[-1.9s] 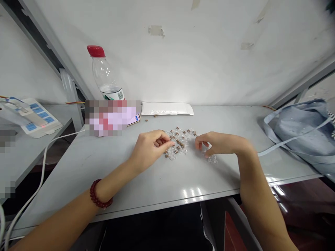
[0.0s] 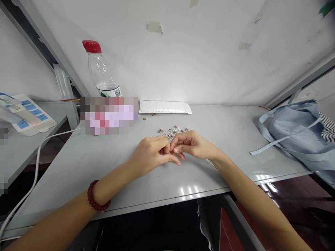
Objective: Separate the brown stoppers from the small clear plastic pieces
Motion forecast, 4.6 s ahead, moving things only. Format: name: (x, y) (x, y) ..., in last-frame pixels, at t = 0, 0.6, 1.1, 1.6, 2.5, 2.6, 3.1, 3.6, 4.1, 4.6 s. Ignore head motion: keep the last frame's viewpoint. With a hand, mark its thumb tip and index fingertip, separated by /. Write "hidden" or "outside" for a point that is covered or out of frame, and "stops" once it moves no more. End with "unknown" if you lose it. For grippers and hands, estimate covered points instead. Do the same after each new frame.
small clear plastic piece: (172, 151) (177, 133) hidden hidden hidden hidden hidden hidden hidden hidden
small clear plastic piece: hidden hidden (211, 158) (199, 153) (167, 142) (168, 143) (176, 136) hidden hidden hidden
small clear plastic piece: hidden hidden hidden (196, 165) (196, 165) (196, 165) (196, 165) (194, 166) (169, 135) (165, 137)
left hand: (181, 161)/(163, 157) (152, 145)/(152, 145) (154, 142)/(156, 145) (162, 142)/(162, 143) (172, 147)/(163, 145) (172, 144)/(162, 145) (148, 148)/(149, 147) (153, 148)/(148, 151) (148, 148)/(151, 152) (162, 138)/(164, 139)
right hand: (175, 151)/(172, 153) (181, 133)/(176, 134) (213, 163)/(209, 158) (200, 155)/(195, 154) (171, 144)/(165, 148) (172, 143)/(165, 149) (179, 137)/(174, 137) (197, 167)/(192, 169) (171, 136)/(170, 134) (170, 139)/(165, 131)

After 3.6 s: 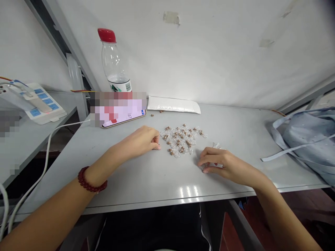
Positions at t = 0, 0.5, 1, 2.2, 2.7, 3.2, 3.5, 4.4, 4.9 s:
small clear plastic piece: (202, 167) (180, 133) (175, 135) (175, 139) (180, 136) hidden hidden hidden hidden
small clear plastic piece: hidden hidden hidden hidden hidden (215, 146) (209, 145) (178, 128) (177, 129)
left hand: (160, 146)/(155, 148) (156, 146)/(158, 149) (172, 136)/(173, 138) (170, 134)/(179, 138) (157, 147)/(160, 149) (165, 143)/(166, 148) (164, 140)/(167, 146) (176, 127)/(177, 127) (175, 126)/(176, 126)
right hand: (205, 169)/(199, 170) (182, 135)/(180, 133) (180, 137)/(175, 129) (177, 140)/(173, 146) (182, 137)/(182, 138) (217, 149)/(214, 147) (211, 148)/(207, 147) (183, 132)/(179, 130) (180, 132)/(177, 130)

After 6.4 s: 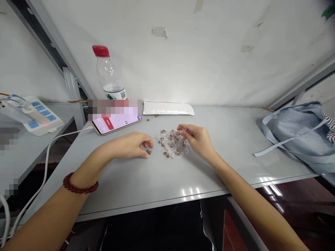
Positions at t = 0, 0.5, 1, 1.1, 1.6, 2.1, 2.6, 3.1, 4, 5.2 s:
small clear plastic piece: hidden (169, 141) (170, 141) (170, 141) (175, 133) hidden hidden hidden hidden hidden
small clear plastic piece: hidden hidden hidden hidden hidden hidden (207, 147) (174, 130) (170, 133) (171, 136)
left hand: (148, 153)/(151, 150) (158, 145)/(163, 146) (169, 137)/(173, 138) (169, 138)/(176, 139) (168, 138)/(176, 132) (153, 155)/(156, 157) (153, 155)/(155, 158) (164, 141)/(165, 144) (170, 134)/(172, 135) (171, 137)/(171, 141)
right hand: (181, 131)/(177, 127) (173, 140)/(171, 139) (171, 144)/(167, 143) (171, 143)/(168, 143) (178, 134)/(175, 137) (198, 137)/(202, 138) (210, 150)/(209, 149) (175, 127)/(175, 126) (171, 129)/(168, 139) (172, 132)/(174, 138)

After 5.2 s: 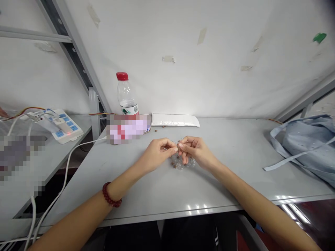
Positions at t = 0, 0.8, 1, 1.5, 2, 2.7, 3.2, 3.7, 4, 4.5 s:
left hand: (178, 148)/(178, 152) (169, 152)/(170, 155) (168, 152)/(170, 156) (170, 171)/(163, 167) (171, 155)/(170, 158) (165, 159)/(162, 160) (170, 157)/(169, 158) (167, 153)/(165, 157) (164, 159)/(163, 157) (167, 159)/(167, 157)
right hand: (179, 144)/(181, 148) (176, 151)/(173, 148) (173, 155)/(169, 154) (174, 156)/(169, 157) (173, 157)/(170, 158) (179, 158)/(176, 160) (176, 157)/(174, 158) (176, 155)/(173, 155) (177, 160)/(172, 159) (180, 158)/(175, 159)

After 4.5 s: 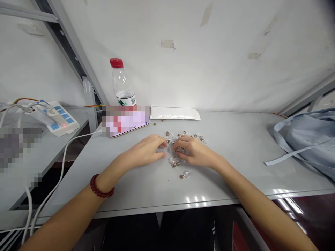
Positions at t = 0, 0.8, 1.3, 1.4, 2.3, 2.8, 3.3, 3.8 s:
small brown stopper: hidden hidden hidden hidden hidden (175, 147) (163, 154) (162, 155)
left hand: (166, 153)/(165, 150) (174, 142)/(175, 140) (168, 141)/(165, 143) (163, 147)/(162, 149) (169, 163)/(170, 166) (174, 147)/(174, 149) (161, 154)/(160, 156) (150, 210)/(154, 213)
right hand: (179, 152)/(174, 153) (175, 149)/(172, 149) (177, 151)/(176, 153) (176, 152)/(175, 154) (181, 148)/(174, 151) (174, 152)/(178, 159) stops

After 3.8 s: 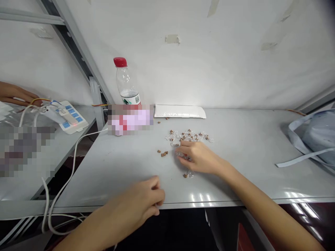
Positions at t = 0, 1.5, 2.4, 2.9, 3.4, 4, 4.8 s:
small clear plastic piece: hidden (183, 139) (178, 145) hidden hidden hidden hidden
small clear plastic piece: hidden hidden hidden (186, 162) (182, 151) (183, 149) hidden
left hand: (155, 207)/(158, 209) (183, 141)/(181, 143) (172, 151)/(172, 149) (175, 162)/(172, 154) (182, 157)/(177, 152) (182, 150)/(176, 157) (167, 143)/(160, 147)
right hand: (182, 156)/(180, 158) (185, 137)/(184, 145) (183, 147)/(180, 149) (190, 165)/(185, 166) (190, 155)/(184, 153) (185, 153)/(183, 149) (192, 167)/(192, 163)

